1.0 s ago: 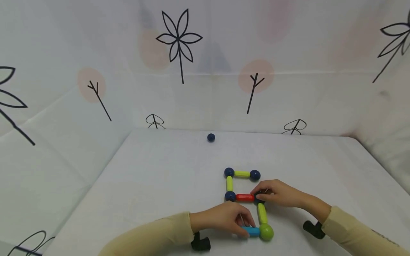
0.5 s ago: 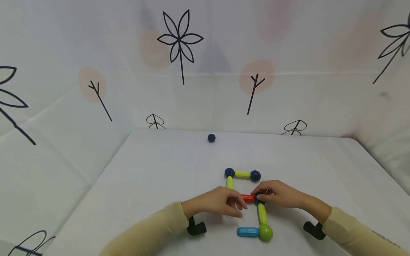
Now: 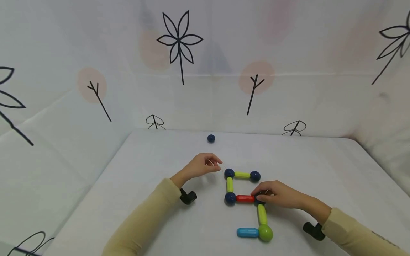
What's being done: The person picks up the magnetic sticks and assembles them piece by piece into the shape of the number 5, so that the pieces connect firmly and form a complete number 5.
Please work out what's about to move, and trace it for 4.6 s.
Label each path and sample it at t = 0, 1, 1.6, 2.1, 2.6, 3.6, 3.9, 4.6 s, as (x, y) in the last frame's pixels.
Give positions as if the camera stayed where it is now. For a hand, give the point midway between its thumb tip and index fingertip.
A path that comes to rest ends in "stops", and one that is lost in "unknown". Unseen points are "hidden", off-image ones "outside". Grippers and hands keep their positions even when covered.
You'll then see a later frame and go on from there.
dark blue magnetic ball: (211, 139) (211, 139) (217, 144) (218, 153) (221, 183) (231, 228) (235, 229) (236, 224)
left hand: (227, 167) (218, 140) (224, 143) (226, 155) (227, 186) (244, 233) (249, 238) (250, 233)

